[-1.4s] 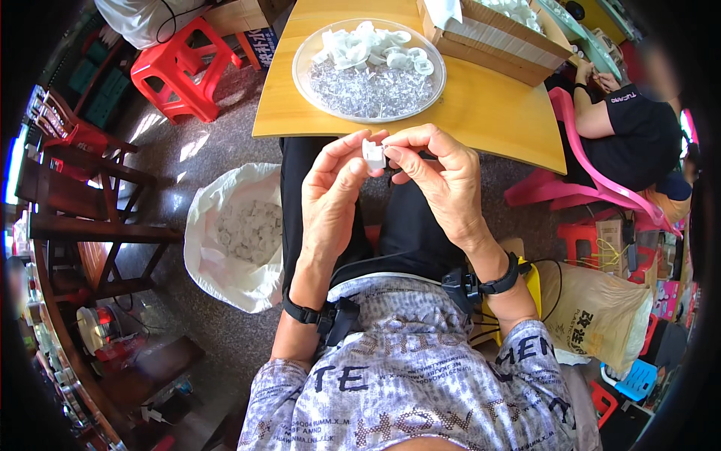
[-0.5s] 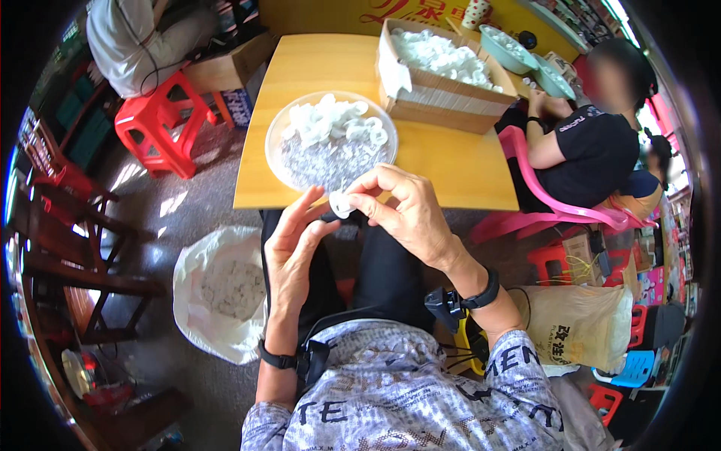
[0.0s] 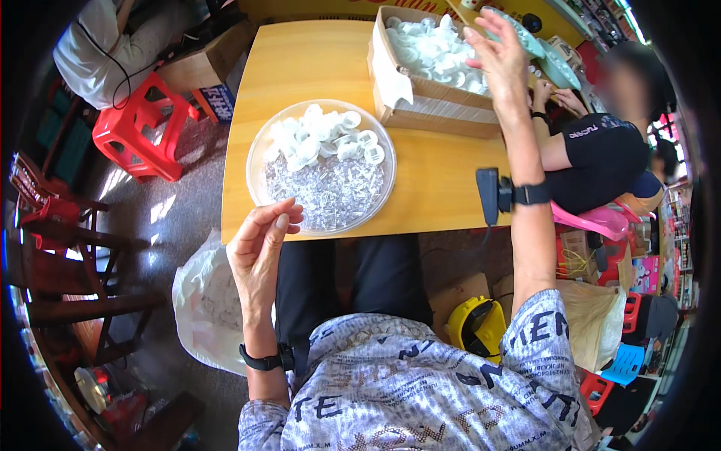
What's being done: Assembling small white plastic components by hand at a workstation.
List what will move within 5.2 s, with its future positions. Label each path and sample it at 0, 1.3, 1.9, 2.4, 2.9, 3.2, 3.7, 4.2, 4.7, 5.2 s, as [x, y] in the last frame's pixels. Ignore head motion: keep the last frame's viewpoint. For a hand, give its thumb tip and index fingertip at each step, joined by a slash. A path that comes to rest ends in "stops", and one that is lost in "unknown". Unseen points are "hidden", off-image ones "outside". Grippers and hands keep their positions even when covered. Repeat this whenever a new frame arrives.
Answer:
small white plastic component: hidden [308, 204] [317, 201] [332, 203] [335, 197] [327, 185] [324, 187] [320, 188] [329, 191] [333, 198]
left hand: [282, 217]/[289, 201] [310, 212]/[300, 188] [315, 213]/[309, 195] [317, 203]/[321, 196] [324, 201]/[324, 191] [323, 196]/[315, 169] [328, 201]/[312, 179] [330, 201]/[310, 183] [331, 207]/[317, 190] [336, 217]/[326, 194]
right hand: [470, 31]/[482, 14] [349, 173]/[353, 164] [345, 177]/[347, 174] [344, 180]/[338, 181] [344, 195]/[343, 187] [345, 195]/[347, 187] [342, 189]/[345, 181] [339, 189]/[343, 182] [346, 192]/[349, 186] [347, 195]/[348, 189]

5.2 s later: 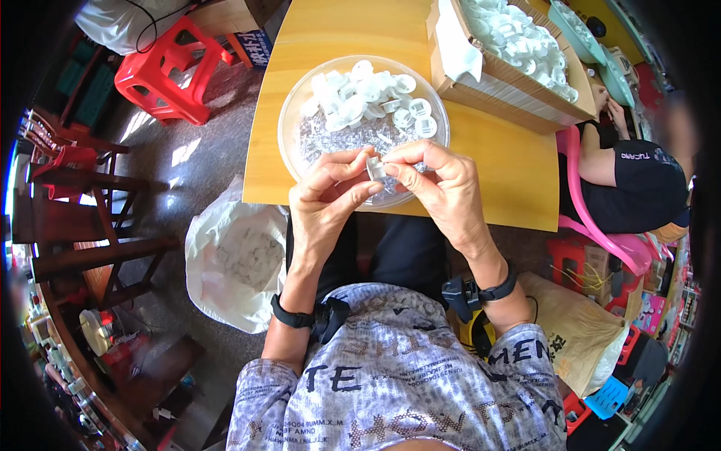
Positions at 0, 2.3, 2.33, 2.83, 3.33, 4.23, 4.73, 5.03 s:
left hand: [375, 190]/[369, 162] [373, 181]/[361, 157] [372, 181]/[361, 155] [370, 178]/[370, 155] [379, 177]/[376, 157] [372, 164]/[372, 155] [384, 174]/[378, 174] [380, 173]/[372, 176]
right hand: [393, 168]/[394, 162] [373, 142]/[381, 129] [373, 142]/[380, 130] [396, 140]/[403, 141] [376, 134]/[383, 125] [394, 148]/[392, 151] [390, 159]/[388, 159] [392, 157]/[388, 151]

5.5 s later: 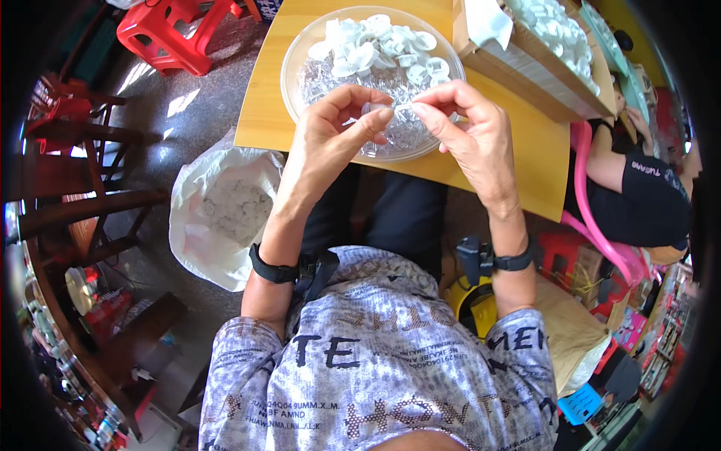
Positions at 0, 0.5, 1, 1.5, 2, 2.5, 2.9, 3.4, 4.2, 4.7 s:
left hand: [387, 121]/[385, 112] [379, 113]/[379, 88] [379, 125]/[373, 93] [388, 129]/[371, 91] [390, 129]/[368, 97] [388, 129]/[371, 96] [387, 127]/[369, 95] [379, 132]/[374, 89] [376, 140]/[371, 105] [381, 143]/[373, 110]
right hand: [415, 116]/[418, 111] [404, 107]/[409, 106] [412, 109]/[415, 106] [403, 115]/[407, 113] [399, 115]/[403, 113] [399, 117]/[401, 114] [396, 117]/[400, 116] [407, 110]/[410, 111] [410, 116]/[407, 115] [415, 121]/[413, 122]

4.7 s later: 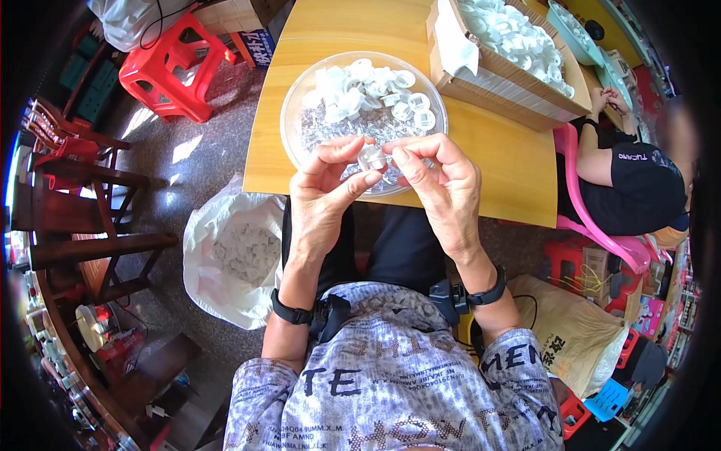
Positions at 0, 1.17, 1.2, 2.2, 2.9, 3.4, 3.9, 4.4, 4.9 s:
small white plastic component: hidden hidden hidden hidden [354, 139] [356, 144] [362, 155] [354, 160] [361, 154]
left hand: [373, 179]/[362, 150] [384, 185]/[372, 150] [385, 185]/[373, 151] [333, 133]/[322, 119] [356, 152]/[346, 136] [365, 156]/[358, 128] [376, 165]/[376, 144] [375, 161]/[370, 159] [375, 165]/[370, 134]
right hand: [399, 156]/[399, 157] [403, 165]/[401, 159] [404, 165]/[401, 157] [478, 32]/[477, 20] [390, 148]/[391, 140] [392, 143]/[382, 128] [396, 156]/[389, 109] [389, 162]/[387, 135] [398, 153]/[394, 152]

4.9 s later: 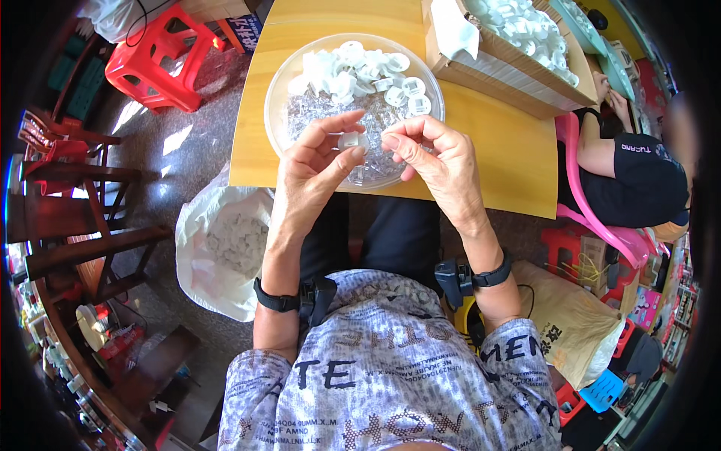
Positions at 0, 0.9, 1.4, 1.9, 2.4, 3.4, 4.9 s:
small white plastic component: [351, 142] [372, 147] [363, 142] [362, 143] [362, 143] [360, 140] [397, 111]
left hand: [366, 155]/[361, 121] [368, 153]/[366, 132] [364, 155]/[359, 123] [366, 156]/[357, 127] [364, 154]/[359, 123] [359, 153]/[359, 119] [378, 146]/[363, 102]
right hand: [390, 141]/[387, 139] [390, 144]/[393, 136] [386, 150]/[387, 140] [384, 148]/[387, 141] [383, 149]/[389, 143] [380, 151]/[387, 141] [409, 115]/[410, 109]

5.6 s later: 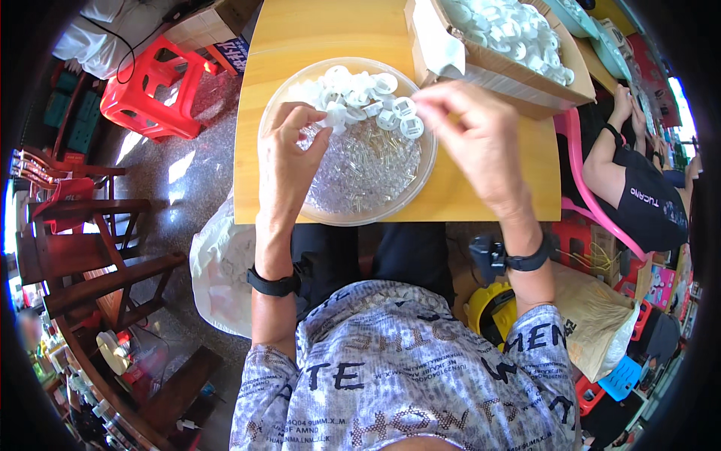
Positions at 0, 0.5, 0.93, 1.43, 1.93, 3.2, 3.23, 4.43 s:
small white plastic component: [332, 120] [344, 152] [337, 162] [358, 175] [347, 176] [362, 175] stops
left hand: [327, 134]/[322, 120] [352, 168]/[336, 144] [354, 177]/[338, 147] [369, 181]/[365, 164] [368, 176]/[364, 164] [376, 193]/[343, 138] [376, 193]/[344, 137] [373, 194]/[355, 170]
right hand: [424, 109]/[424, 103] [369, 139]/[368, 131] [387, 141]/[388, 137] [382, 158]/[380, 153] [381, 165]/[382, 163] [388, 185]/[390, 175] stops

